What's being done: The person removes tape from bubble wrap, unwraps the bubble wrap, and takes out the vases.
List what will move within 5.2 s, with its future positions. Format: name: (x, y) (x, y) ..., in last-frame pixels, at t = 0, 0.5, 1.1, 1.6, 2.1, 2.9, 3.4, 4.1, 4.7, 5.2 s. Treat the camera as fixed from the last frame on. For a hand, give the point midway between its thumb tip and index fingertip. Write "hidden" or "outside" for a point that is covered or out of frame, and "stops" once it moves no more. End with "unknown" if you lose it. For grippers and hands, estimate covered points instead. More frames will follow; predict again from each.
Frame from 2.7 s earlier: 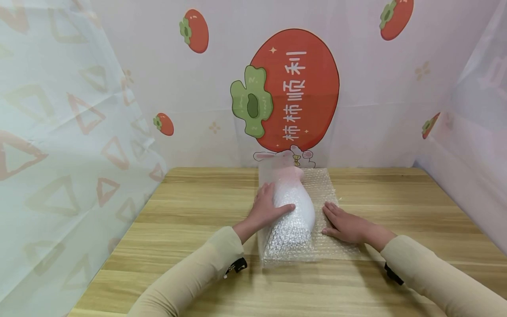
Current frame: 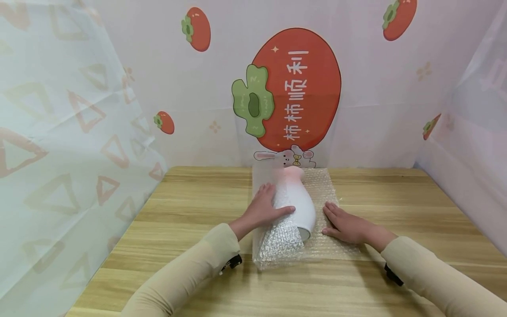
clear bubble wrap sheet: (295, 215) (295, 215) (295, 215) (293, 215) (291, 216) (287, 216) (284, 217) (279, 217) (275, 217) (273, 216)
left hand: (280, 196) (281, 195) (285, 196) (281, 195) (275, 194) (261, 198) (253, 200) (242, 200) (230, 204) (222, 208)

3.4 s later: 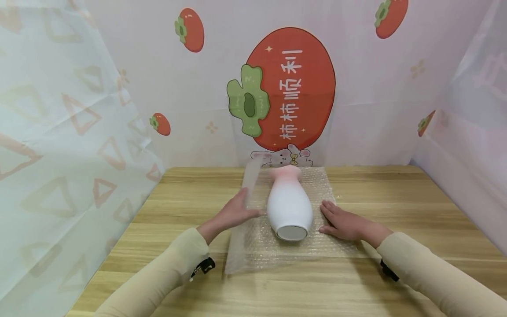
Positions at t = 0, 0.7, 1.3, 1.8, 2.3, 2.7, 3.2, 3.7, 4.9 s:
clear bubble wrap sheet: (280, 216) (276, 216) (272, 216) (270, 216) stops
left hand: (249, 199) (239, 200) (227, 204) (219, 208) (212, 212) (209, 214) (208, 218) (206, 216) (210, 218)

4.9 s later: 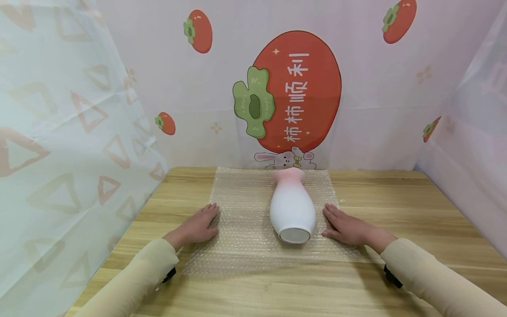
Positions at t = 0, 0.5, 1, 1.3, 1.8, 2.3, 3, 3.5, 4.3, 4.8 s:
left hand: (213, 218) (217, 223) (217, 226) (217, 225) (215, 213) (231, 195) (264, 182) (276, 185) (285, 182) (290, 177)

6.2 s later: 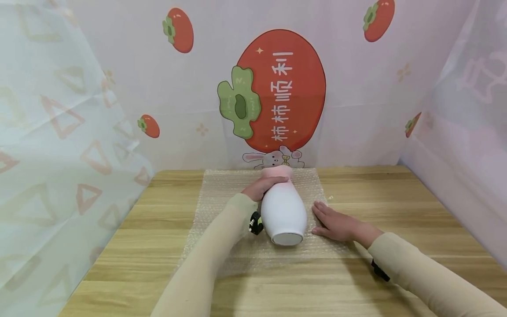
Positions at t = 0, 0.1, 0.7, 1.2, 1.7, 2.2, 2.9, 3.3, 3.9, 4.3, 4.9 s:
pink and white vase: (283, 207) (283, 207) (283, 208) (283, 207) (282, 207) (281, 207) (263, 200) (253, 190) (231, 183) (215, 178) (180, 175)
left hand: (281, 180) (281, 180) (279, 177) (280, 177) (278, 178) (277, 174) (256, 168) (246, 166) (224, 164) (208, 159) (171, 156)

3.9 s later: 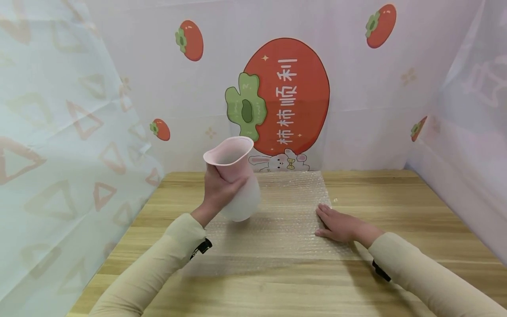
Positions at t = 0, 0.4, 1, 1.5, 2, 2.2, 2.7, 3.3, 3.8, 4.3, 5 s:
pink and white vase: (236, 182) (221, 177) (189, 175) (169, 178) (159, 179) (156, 180) (150, 182) (147, 184) stops
left hand: (230, 165) (215, 160) (181, 156) (159, 157) (148, 159) (145, 160) (139, 162) (137, 164) (135, 165) stops

